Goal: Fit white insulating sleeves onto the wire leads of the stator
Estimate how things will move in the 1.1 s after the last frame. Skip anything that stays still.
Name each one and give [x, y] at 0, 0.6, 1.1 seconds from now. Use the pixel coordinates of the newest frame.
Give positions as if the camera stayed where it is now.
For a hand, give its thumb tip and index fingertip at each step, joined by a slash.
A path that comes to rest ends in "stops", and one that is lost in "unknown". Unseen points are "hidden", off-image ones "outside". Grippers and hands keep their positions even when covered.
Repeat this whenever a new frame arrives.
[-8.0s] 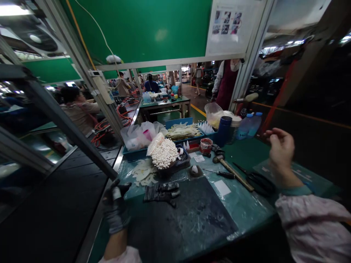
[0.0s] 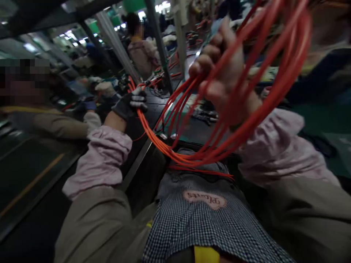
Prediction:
bundle of orange cables: [203, 155] [145, 181] [156, 127]
left hand: [138, 91]/[140, 95] [117, 97]/[124, 103] [172, 109]/[170, 119]

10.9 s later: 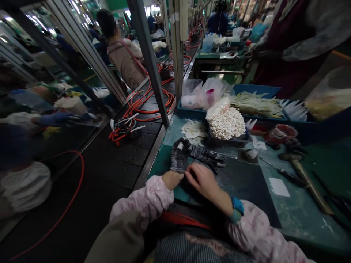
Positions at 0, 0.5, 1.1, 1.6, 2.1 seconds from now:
grey and black work glove: [207, 156] [198, 153] [192, 148] [178, 141] [197, 137]
right hand: [186, 172]/[187, 175] [191, 149]/[195, 152] [194, 153]/[196, 150] [186, 159]/[185, 159] [195, 136]/[198, 132]

